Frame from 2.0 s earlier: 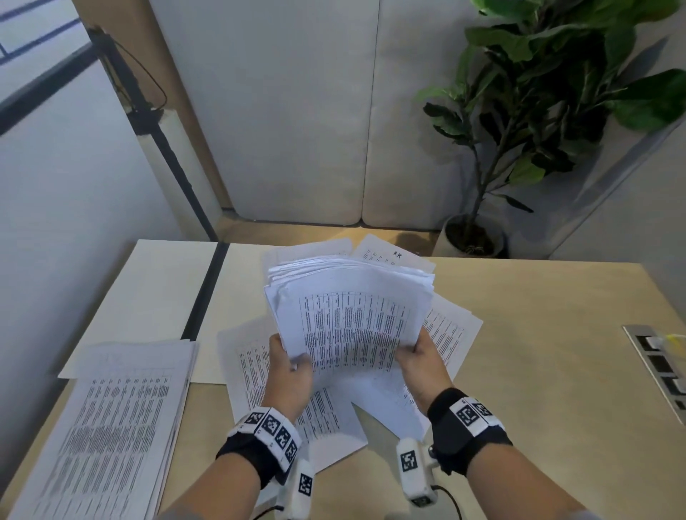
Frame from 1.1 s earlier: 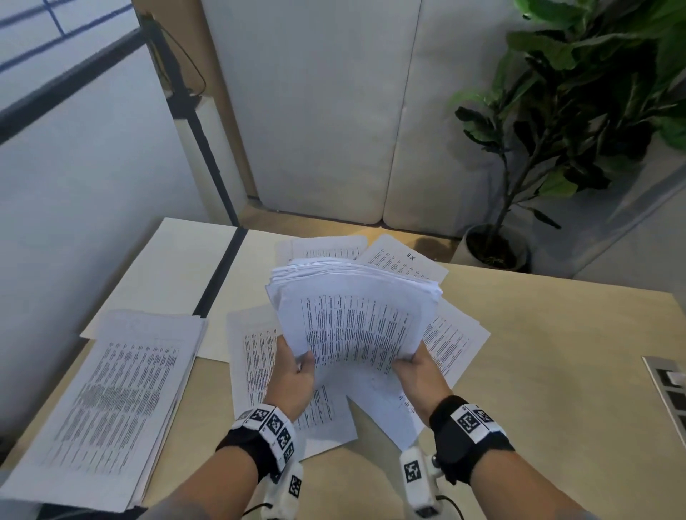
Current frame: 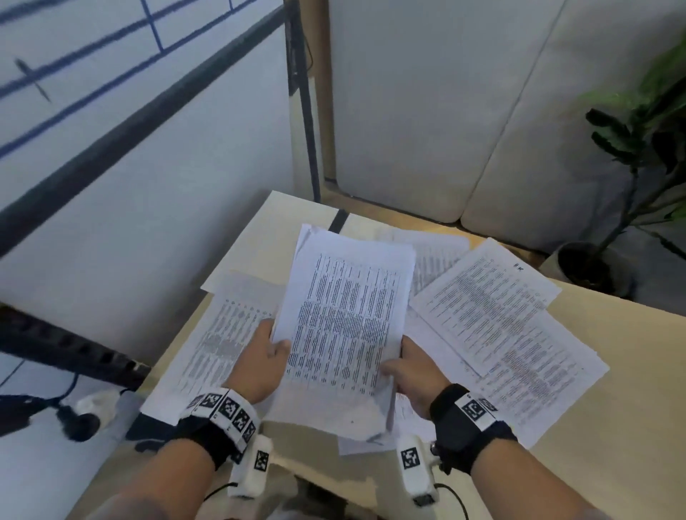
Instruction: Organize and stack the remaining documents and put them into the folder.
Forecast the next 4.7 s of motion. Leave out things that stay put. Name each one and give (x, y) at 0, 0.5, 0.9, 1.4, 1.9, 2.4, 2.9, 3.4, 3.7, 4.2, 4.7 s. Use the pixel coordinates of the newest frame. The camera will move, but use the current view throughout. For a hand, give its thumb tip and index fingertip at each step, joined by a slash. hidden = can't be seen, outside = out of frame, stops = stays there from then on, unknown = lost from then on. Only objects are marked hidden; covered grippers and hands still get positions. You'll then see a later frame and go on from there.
thick stack of printed papers: (342, 327) (233, 349) (234, 348) (243, 343) (257, 336) stops
printed papers with handwritten HR heading: (485, 303) (485, 303) (485, 303) (485, 303) (481, 302) (484, 342) (541, 409) (500, 415) (493, 406) (502, 401) (506, 403)
loose bundle of printed sheets: (431, 257) (431, 257) (431, 257) (431, 257) (431, 257) (429, 296) (442, 316) (448, 323) (442, 326) (443, 327) (452, 327)
left hand: (289, 339)/(289, 322) (180, 354)/(184, 343) (178, 358)/(182, 341) (242, 327)/(240, 308) (409, 310)/(400, 289) (421, 362)/(406, 326) (418, 359)/(392, 333) (449, 402)/(447, 396) (468, 379)/(452, 382) (457, 404)/(439, 413) (439, 332)/(435, 348)
right hand: (384, 373)/(372, 346) (258, 383)/(254, 365) (258, 382)/(276, 357) (320, 355)/(328, 346) (503, 305)/(523, 307) (509, 357)/(517, 334) (570, 434)/(634, 390) (550, 400)/(577, 400) (523, 393)/(569, 377) (527, 388)/(574, 379) (550, 402)/(570, 379)

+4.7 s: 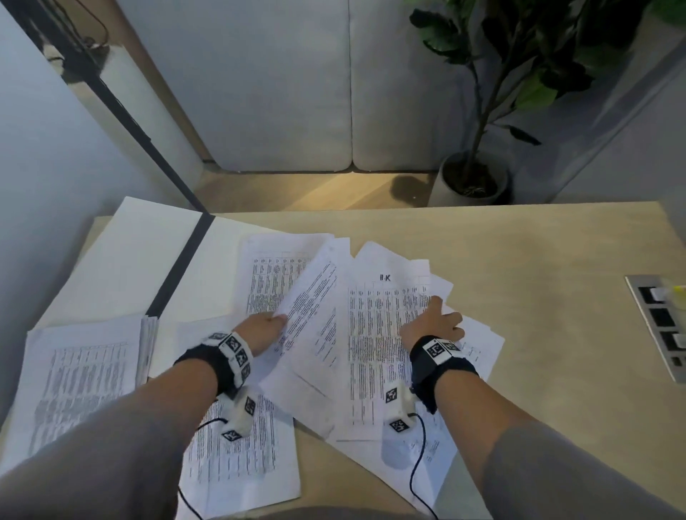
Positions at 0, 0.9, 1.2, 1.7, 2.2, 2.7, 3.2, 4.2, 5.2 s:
printed papers with handwritten HR heading: (384, 348) (407, 391) (414, 384) (455, 365) (405, 390) (408, 387) (468, 358) (310, 334) (358, 365)
loose bundle of printed sheets: (292, 306) (305, 310) (297, 312) (271, 299) (316, 330) (309, 324) (227, 313) (229, 398) (252, 395)
left hand: (287, 313)/(288, 329) (282, 325)/(253, 316) (266, 326)/(250, 324) (244, 317)/(220, 306) (283, 341)/(272, 331) (275, 338)/(263, 322) (202, 340)/(194, 339) (190, 425)/(185, 425) (208, 427)/(211, 424)
right hand: (416, 334)/(432, 304) (445, 364)/(450, 347) (456, 361)/(462, 352) (492, 346)/(495, 336) (443, 366)/(453, 341) (448, 361)/(455, 347) (504, 344)/(506, 327) (329, 294)/(335, 271) (395, 326)/(392, 327)

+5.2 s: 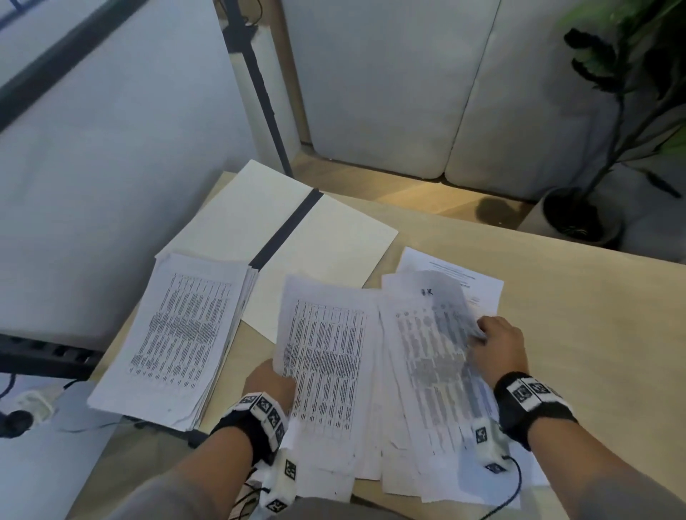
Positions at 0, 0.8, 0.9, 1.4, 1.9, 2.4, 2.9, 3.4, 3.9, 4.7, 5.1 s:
printed papers with handwritten HR heading: (437, 370) (587, 399) (569, 387) (422, 372) (449, 319) (434, 341) (415, 355) (417, 362) (414, 361) stops
loose bundle of printed sheets: (327, 365) (379, 334) (390, 340) hidden hidden hidden hidden hidden hidden hidden hidden
left hand: (286, 380)/(289, 378) (342, 335)/(345, 323) (355, 346)/(358, 334) (393, 333)/(379, 339) (412, 300)/(408, 279) (400, 321)/(374, 308) (378, 355)/(358, 346) (379, 359)/(349, 338) (383, 354)/(357, 341) (373, 341)/(350, 329) (379, 355)/(357, 347)
right hand: (480, 344)/(478, 344) (637, 377)/(631, 353) (638, 371)/(621, 337) (457, 352)/(470, 338) (490, 317)/(497, 299) (494, 340)/(498, 332) (473, 377)/(484, 373) (455, 395)/(477, 415) (452, 358)/(472, 361) (456, 355)/(479, 356) (452, 363)/(482, 356)

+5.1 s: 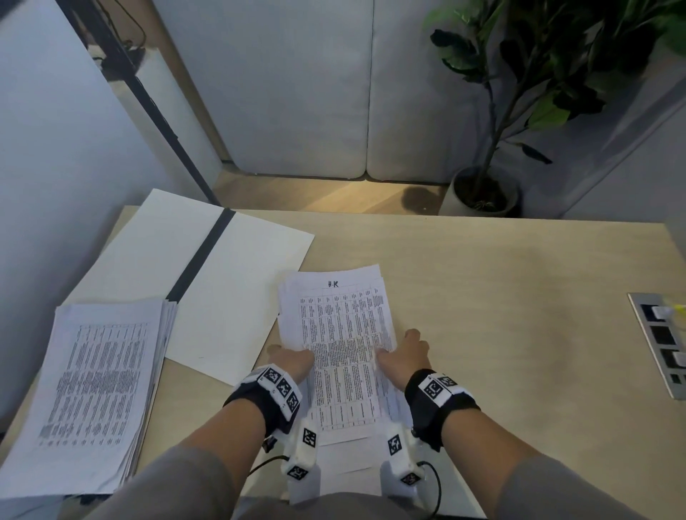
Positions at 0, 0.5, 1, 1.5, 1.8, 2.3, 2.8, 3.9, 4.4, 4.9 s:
printed papers with handwritten HR heading: (341, 355) (355, 344) (369, 219) (374, 252) (366, 249) (366, 260) (364, 280) (362, 277) (364, 258) (366, 287)
left hand: (309, 359)/(291, 356) (314, 349)/(313, 329) (309, 265)/(299, 239) (322, 261)/(321, 255) (314, 262)/(296, 234) (328, 275)/(313, 255) (320, 279)/(298, 250) (287, 244)/(289, 216) (310, 259)/(301, 226) (315, 283)/(323, 265)
right hand: (378, 350)/(406, 336) (384, 345)/(411, 330) (415, 262)/(419, 236) (413, 270)/(425, 243) (415, 265)/(426, 236) (406, 277)/(413, 251) (409, 286)/(423, 258) (423, 255)/(448, 202) (415, 268)/(417, 241) (415, 292)/(414, 270)

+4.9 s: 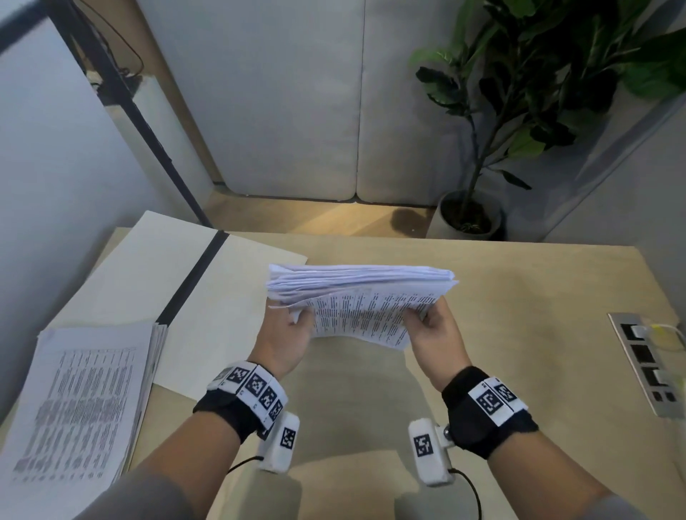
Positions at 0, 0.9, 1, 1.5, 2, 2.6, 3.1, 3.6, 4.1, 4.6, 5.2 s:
printed papers with handwritten HR heading: (360, 309) (366, 313) (367, 317) (293, 343) (93, 416) (83, 419) (99, 418) (115, 424) (208, 369) (356, 348) (370, 371)
white folder with black spine: (182, 293) (182, 293) (182, 293) (182, 293) (182, 293) (182, 293) (182, 293) (182, 293) (176, 295) (234, 334) (292, 366)
left hand: (310, 305)/(318, 287) (312, 327)/(312, 299) (312, 329)/(316, 306) (238, 345)/(244, 336) (26, 423)/(30, 422) (14, 427)/(20, 411) (40, 416)/(31, 414) (60, 414)/(64, 409) (125, 339)/(139, 348) (249, 404)/(258, 371) (303, 455)/(286, 385)
right hand: (408, 314)/(406, 293) (399, 337)/(399, 313) (401, 340)/(400, 317) (338, 354)/(334, 331) (132, 418)/(140, 405) (110, 427)/(138, 409) (115, 408)/(158, 390) (131, 414)/(168, 388) (237, 375)/(242, 347) (388, 364)/(390, 334) (404, 377)/(402, 351)

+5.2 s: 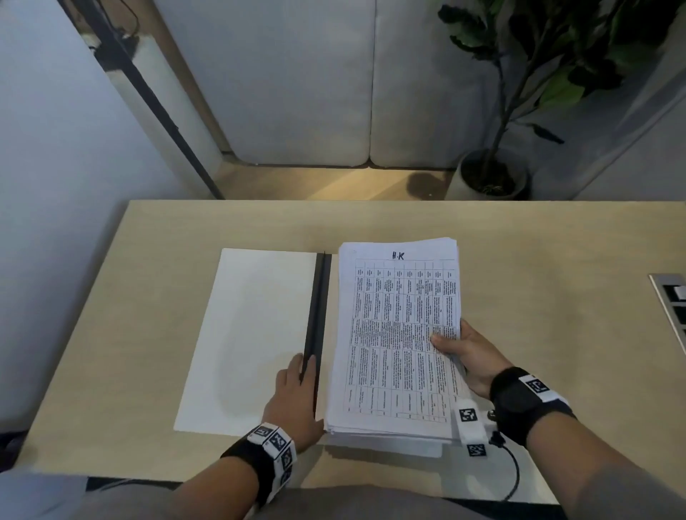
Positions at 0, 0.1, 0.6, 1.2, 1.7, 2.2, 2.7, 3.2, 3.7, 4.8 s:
printed papers with handwritten HR heading: (397, 338) (387, 338) (375, 342) (373, 354) (373, 350) (375, 350) (376, 350) hidden hidden hidden
white folder with black spine: (316, 335) (315, 336) (313, 345) (313, 348) (313, 348) (315, 348) (298, 354) (377, 349) (373, 349) (363, 340)
left hand: (333, 418)/(312, 353) (331, 415)/(314, 353) (316, 378)/(312, 354) (316, 374)/(313, 351) (320, 371)/(312, 352) (221, 356)/(187, 356) (272, 324)/(236, 340) (347, 332)/(325, 311) (328, 304)/(317, 300) (314, 300)/(306, 286)
right hand: (432, 343)/(429, 318) (422, 343)/(420, 318) (399, 340)/(413, 315) (398, 343)/(423, 319) (410, 343)/(430, 320) (411, 349)/(440, 333) (412, 352)/(436, 336) (436, 337)/(434, 346) (415, 297)/(427, 294) (402, 303)/(411, 306)

